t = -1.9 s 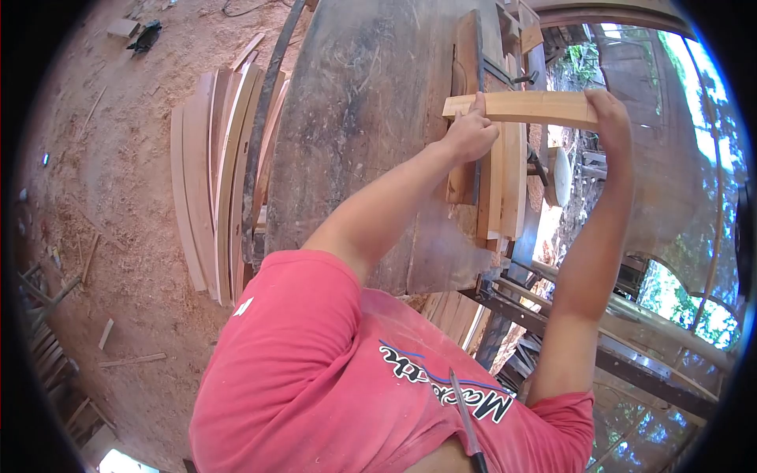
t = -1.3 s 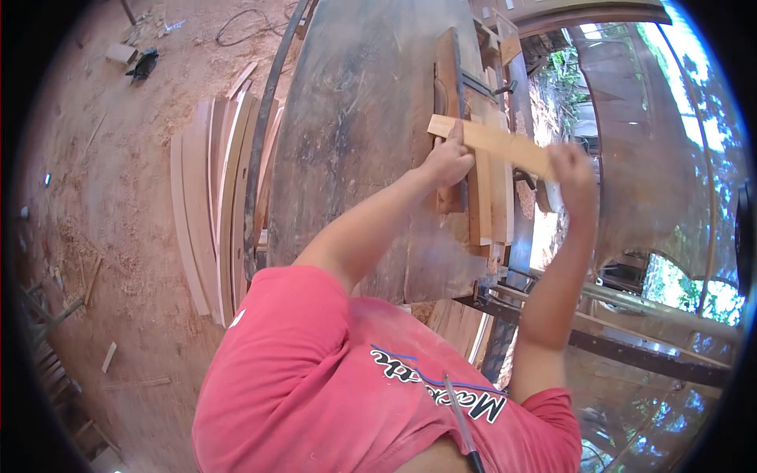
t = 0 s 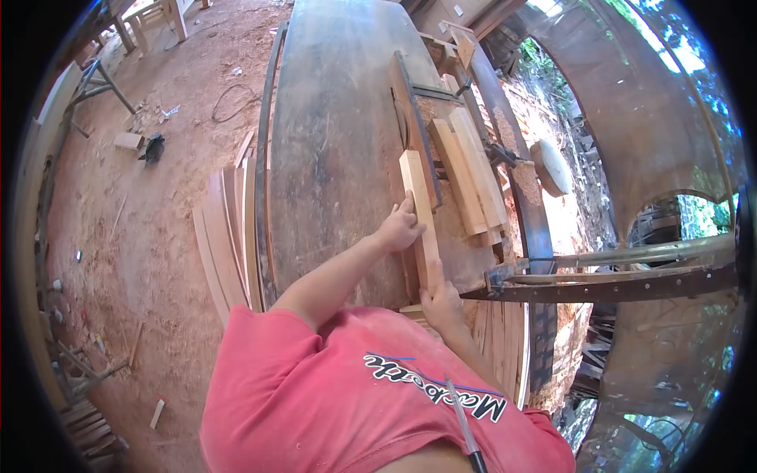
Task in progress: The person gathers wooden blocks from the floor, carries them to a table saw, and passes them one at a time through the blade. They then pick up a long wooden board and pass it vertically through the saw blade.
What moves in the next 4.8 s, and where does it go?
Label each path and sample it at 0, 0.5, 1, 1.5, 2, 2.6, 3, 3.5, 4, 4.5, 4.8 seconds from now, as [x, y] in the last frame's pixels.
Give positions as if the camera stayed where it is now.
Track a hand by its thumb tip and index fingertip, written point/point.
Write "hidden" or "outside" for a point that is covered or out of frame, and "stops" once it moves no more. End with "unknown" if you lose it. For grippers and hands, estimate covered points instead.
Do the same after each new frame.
pale wooden block: [422, 215] [422, 208] [421, 200] [420, 197] [436, 182] [448, 137] [450, 112] [443, 97] [433, 201] [439, 281] [447, 353]
left hand: [422, 227]/[410, 228] [424, 218]/[417, 224] [422, 206]/[416, 210] unknown
right hand: [424, 290]/[440, 262] [424, 282]/[435, 251] [421, 270]/[433, 239] [420, 265]/[432, 234] [451, 229]/[459, 206] [476, 120]/[480, 124] [470, 72]/[474, 80] [456, 44]/[458, 53] [449, 252]/[467, 227] [450, 352]/[462, 334] [433, 405]/[441, 391]

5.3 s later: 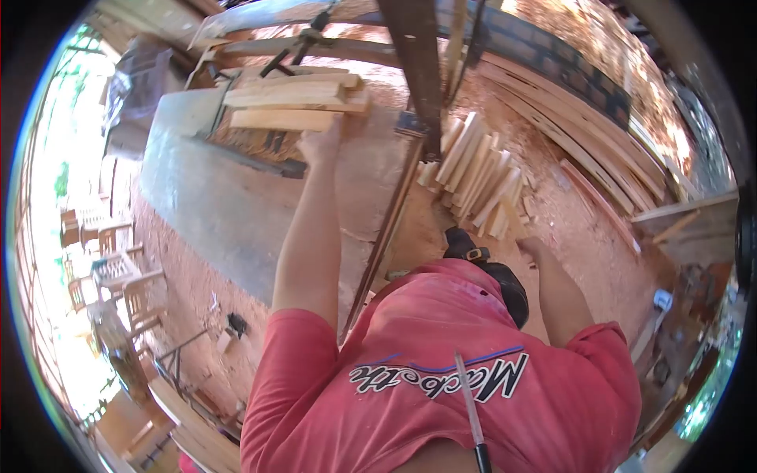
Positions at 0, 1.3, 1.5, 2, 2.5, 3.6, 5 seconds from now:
pale wooden block: [285, 119] [319, 216] [305, 231] [295, 226] [293, 203] [274, 192] [199, 171]
left hand: [338, 117]/[311, 128] [326, 226]/[338, 219] [300, 224]/[312, 218] [278, 219]/[294, 218] [291, 206]/[296, 203] [286, 183]/[297, 181] [220, 177]/[235, 161]
right hand: [509, 246]/[517, 251] [365, 241]/[360, 222] [350, 244]/[341, 234] [353, 226]/[346, 238] [360, 225]/[343, 196] [334, 219]/[311, 194] [155, 177]/[163, 159]

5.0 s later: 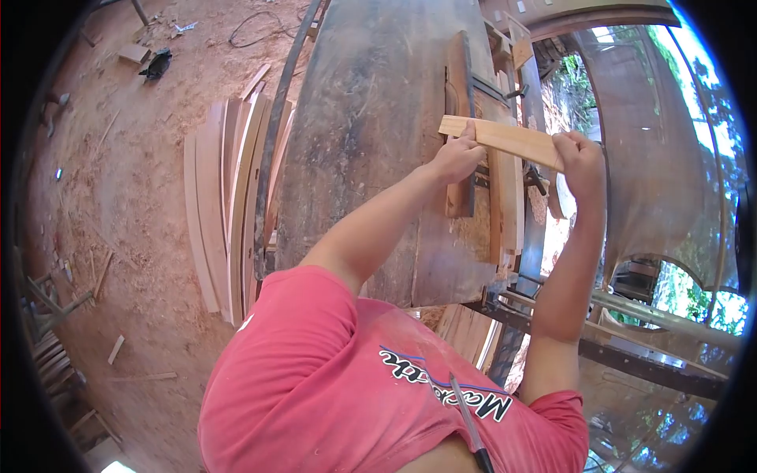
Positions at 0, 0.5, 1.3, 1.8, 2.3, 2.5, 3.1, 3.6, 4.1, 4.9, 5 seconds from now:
pale wooden block: [504, 138] [509, 111] [476, 273] [498, 238] [444, 214] [449, 223] [448, 226] [448, 212] [449, 203] [476, 194] [485, 187]
left hand: [482, 150]/[480, 155] [487, 135]/[483, 133] [458, 278]/[473, 265] [494, 207]/[514, 222] [445, 174]/[476, 189] [433, 179]/[449, 189] [445, 228]/[430, 229] [447, 220]/[440, 218] [448, 209]/[440, 205] [461, 188]/[455, 190] [466, 182]/[460, 185]
right hand: [560, 137]/[558, 139] [558, 79]/[556, 87] [496, 332]/[504, 318] [482, 326]/[487, 302] [454, 335]/[451, 306] [444, 318]/[461, 287] [430, 295]/[454, 274] [432, 284]/[453, 260] [433, 272]/[454, 247] [490, 251]/[505, 232] [508, 235]/[519, 221]

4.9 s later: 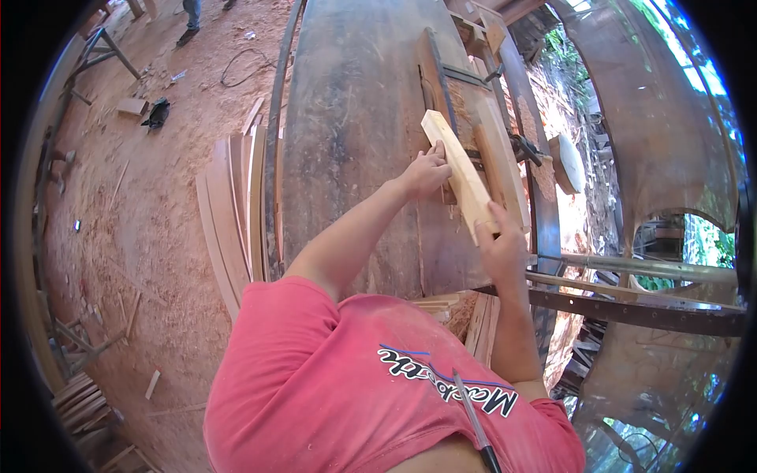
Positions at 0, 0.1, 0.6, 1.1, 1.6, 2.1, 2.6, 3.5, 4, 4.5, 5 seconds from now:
pale wooden block: [461, 173] [467, 164] [476, 110] [471, 82] [475, 135] [435, 235] [455, 252] [414, 374] hidden hidden hidden
pale wooden block: [500, 160] [500, 160] [500, 160] [500, 160] [500, 160] [500, 160] [500, 160] [505, 171] [497, 182] [485, 195] [480, 209]
pinkish wooden block: hidden hidden hidden hidden hidden hidden hidden hidden [485, 178] [469, 211] [471, 215]
yellowish wooden block: hidden hidden hidden hidden hidden hidden hidden hidden [496, 185] [489, 204] [489, 208]
left hand: [448, 172]/[445, 176] [451, 164]/[448, 169] [457, 132]/[458, 135] [459, 116]/[462, 118] [459, 144]/[457, 149] [441, 245]/[432, 238] [445, 268]/[461, 245] [505, 221]/[520, 214] [487, 240]/[500, 240] [471, 272]/[479, 264] [399, 285]/[397, 274]
right hand: [482, 223]/[495, 202] [494, 202]/[505, 188] [520, 90]/[525, 95] [508, 37]/[510, 43] [519, 139]/[524, 134] [436, 311]/[448, 291] [459, 321]/[453, 302] [409, 383]/[408, 387] [443, 342]/[436, 346] [509, 270]/[509, 256] [481, 250]/[483, 237]

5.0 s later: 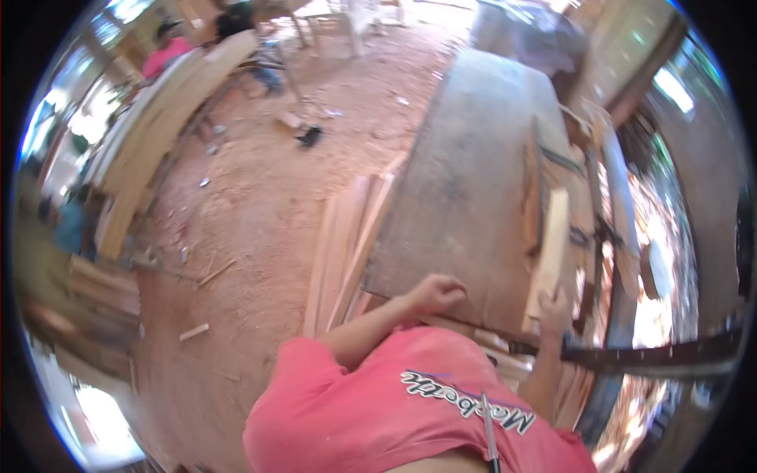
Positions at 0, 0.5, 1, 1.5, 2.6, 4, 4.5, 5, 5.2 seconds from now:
pale wooden block: [549, 258] [495, 269] [517, 262] [520, 246] [521, 238] [560, 169] [562, 170] [523, 264] [547, 278]
left hand: [461, 294]/[464, 288] [505, 264]/[497, 264] [517, 256]/[510, 250] [520, 249]/[514, 256] [522, 240]/[520, 245] [537, 184]/[542, 188] [539, 185]/[540, 191] [507, 283]/[515, 276] [531, 279]/[538, 268]
right hand: [542, 291]/[547, 283] [507, 319]/[493, 308] [496, 324]/[522, 299] [501, 307]/[520, 282] [504, 291]/[523, 270] [576, 126]/[584, 135] [580, 131]/[589, 139] [514, 318]/[530, 311] [567, 331]/[565, 321]

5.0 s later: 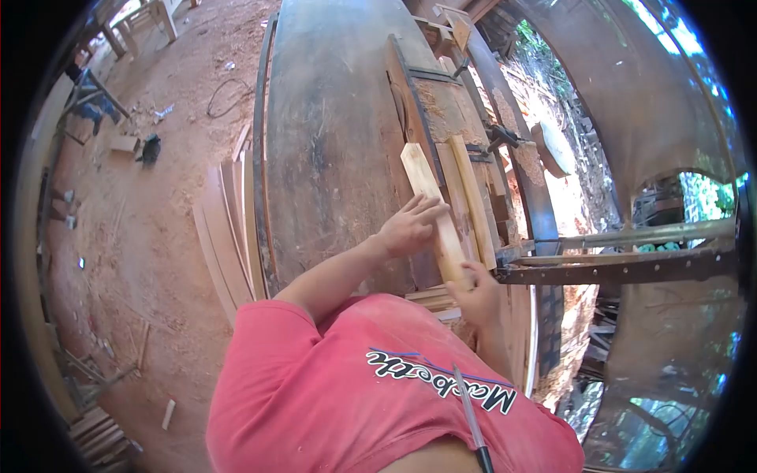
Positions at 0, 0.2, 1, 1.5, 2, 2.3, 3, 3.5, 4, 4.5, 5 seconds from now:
pale wooden block: [436, 214] [473, 227] [424, 205] [421, 188] [418, 180] [419, 179] [434, 155] [435, 107] [432, 79] [435, 164] [436, 244]
left hand: [427, 240]/[432, 229] [459, 239]/[463, 225] [429, 212]/[421, 216] [427, 197]/[421, 204] [424, 186]/[419, 192] [423, 185]/[420, 189] [420, 160]/[420, 163] [427, 128]/[434, 134] [426, 115]/[432, 121] [422, 158]/[427, 162] [433, 262]/[424, 263]
right hand: [454, 281]/[466, 265] [515, 276]/[507, 263] [431, 279]/[444, 246] [428, 260]/[439, 231] [426, 251]/[438, 222] [425, 248]/[438, 219] [460, 194]/[469, 176] [476, 75]/[483, 86] [454, 22]/[460, 33] [459, 208]/[474, 190] [442, 316]/[452, 298]

